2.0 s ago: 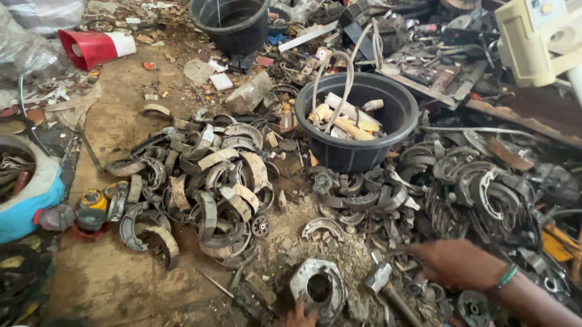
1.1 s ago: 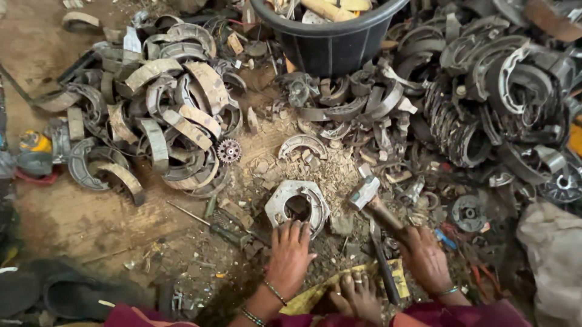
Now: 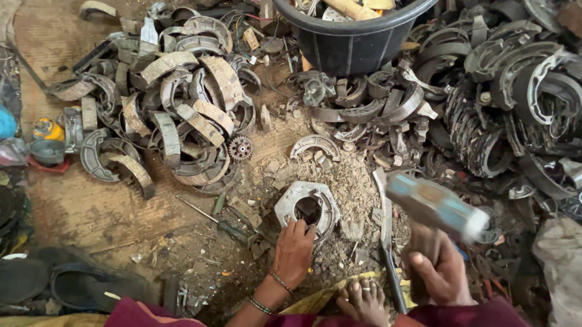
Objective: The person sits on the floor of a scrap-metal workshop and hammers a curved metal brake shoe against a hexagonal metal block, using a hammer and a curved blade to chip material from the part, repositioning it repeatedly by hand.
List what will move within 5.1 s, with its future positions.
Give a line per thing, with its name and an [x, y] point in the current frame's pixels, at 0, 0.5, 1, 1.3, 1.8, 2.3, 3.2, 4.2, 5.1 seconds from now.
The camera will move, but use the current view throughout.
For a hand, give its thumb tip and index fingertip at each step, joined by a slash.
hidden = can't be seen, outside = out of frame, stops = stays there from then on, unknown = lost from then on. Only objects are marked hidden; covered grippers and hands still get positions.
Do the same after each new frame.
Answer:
hammer with wooden handle: [431, 214] [362, 211] [355, 215] [364, 223] [359, 229] [483, 239] [377, 226] [418, 201] [560, 234]
left hand: [310, 238]/[314, 226] [314, 232]/[314, 227] [315, 236]/[315, 233] [314, 234]/[315, 226] [319, 240]/[314, 231] [318, 236]/[317, 233] [318, 235]/[318, 230] [321, 234]/[321, 229] [326, 240]/[322, 229]
right hand: [413, 253]/[415, 235] [379, 246]/[379, 235] [365, 249]/[370, 246] [368, 251]/[372, 253] [362, 255]/[371, 245] [430, 248]/[421, 248] [373, 242]/[382, 231] [409, 230]/[405, 224] [414, 248]/[408, 234]

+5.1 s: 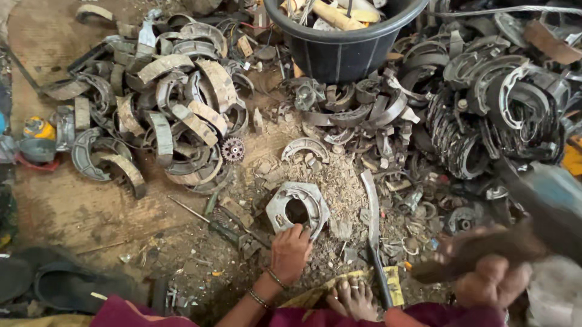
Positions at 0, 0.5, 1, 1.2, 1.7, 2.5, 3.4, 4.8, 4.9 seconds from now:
hammer with wooden handle: [527, 232] [378, 214] [357, 234] [371, 218] [359, 236] [352, 219] [417, 206] [388, 203] [435, 204]
left hand: [314, 243]/[311, 232] [310, 234]/[309, 226] [315, 238]/[311, 231] [313, 235]/[311, 224] [316, 236]/[311, 227] [313, 233]/[313, 229] [314, 235]/[311, 231] [309, 224]/[308, 217] [316, 232]/[314, 224]
right hand: [398, 249]/[393, 236] [380, 243]/[375, 244] [364, 245]/[365, 237] [373, 243]/[372, 248] [351, 243]/[355, 237] [360, 242]/[368, 239] [387, 236]/[388, 225] [384, 233]/[382, 228] [413, 232]/[407, 220]

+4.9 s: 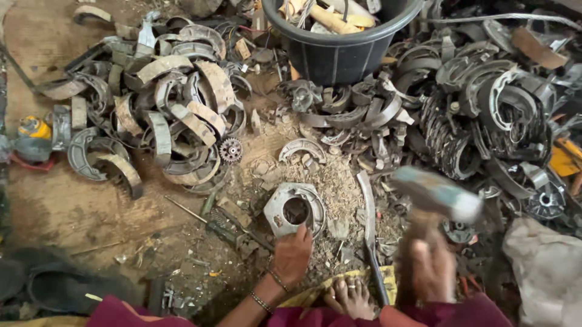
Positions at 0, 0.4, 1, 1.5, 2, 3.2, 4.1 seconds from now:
hammer with wooden handle: [431, 205] [342, 221] [408, 227] stops
curved blade with black handle: [369, 223] [369, 223] [369, 223] [369, 223] [369, 223] [369, 224] [348, 229]
curved metal brake shoe: [316, 208] [314, 209] [316, 210] [323, 216] [340, 228] [303, 212] [310, 214]
left hand: [313, 234]/[311, 226] [312, 238]/[311, 231] [315, 241]/[310, 224] [315, 224]/[318, 218] [302, 218]/[318, 218] [294, 226]/[288, 205] [294, 224]/[295, 205]
right hand: [410, 233]/[404, 221] [357, 238]/[362, 230] [398, 247]/[397, 242] [381, 234]/[387, 215] [355, 260]/[353, 242] [359, 264]/[372, 248] [350, 246]/[359, 240]

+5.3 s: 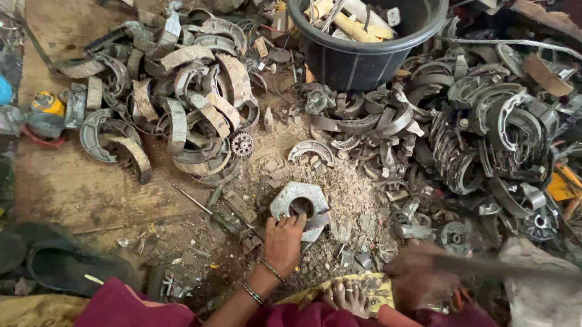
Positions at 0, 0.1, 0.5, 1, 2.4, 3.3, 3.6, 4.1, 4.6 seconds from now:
curved blade with black handle: [505, 271] [336, 220] [551, 266] [514, 217] [524, 287] [367, 209] [550, 282] [537, 229] [389, 187]
right hand: [406, 238]/[421, 223] [401, 233]/[416, 225] [463, 243]/[469, 227] [440, 233]/[443, 225] [409, 238]/[419, 233] [364, 245]/[372, 239] [460, 243]/[459, 234] [418, 238]/[428, 230] [377, 241]/[387, 235]

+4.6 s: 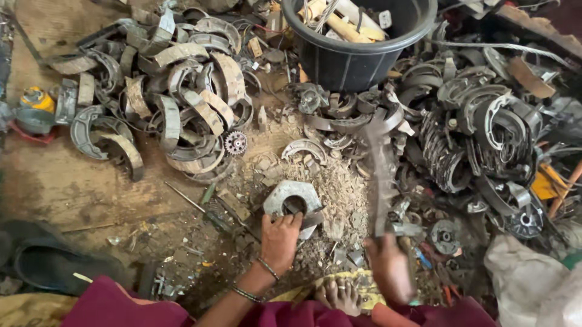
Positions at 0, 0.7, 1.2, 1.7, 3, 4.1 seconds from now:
curved blade with black handle: [382, 186] [440, 181] [355, 213] [328, 216] [340, 221] [348, 228]
right hand: [370, 239]/[380, 234] [403, 231]/[409, 228] [367, 240]/[370, 230] [382, 242]/[397, 236] [345, 250]/[354, 240] [338, 257]/[349, 247]

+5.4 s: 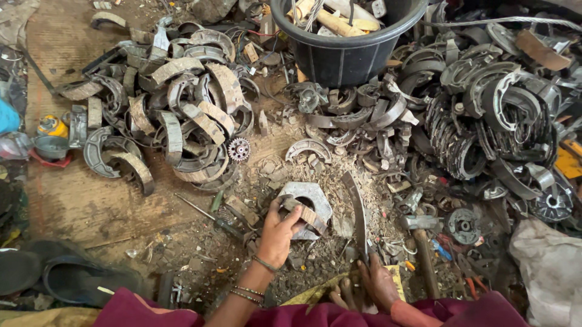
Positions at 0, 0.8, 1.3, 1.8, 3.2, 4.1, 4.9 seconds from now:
curved blade with black handle: [360, 223] [360, 222] [374, 205] [382, 199] [547, 257] [403, 174] [548, 267]
curved metal brake shoe: [305, 213] [316, 211] [325, 212] stops
left hand: [301, 206]/[294, 194] [314, 209]/[317, 216] [328, 213]/[322, 208] [325, 207]/[319, 203] [330, 217]/[323, 215] [334, 222]/[325, 218] [330, 218]/[321, 217]
right hand: [353, 257]/[363, 250] [352, 254]/[363, 250] [372, 251]/[384, 233] [381, 247]/[389, 239] [423, 246]/[426, 236] [395, 237]/[404, 230] [431, 246]/[434, 238]

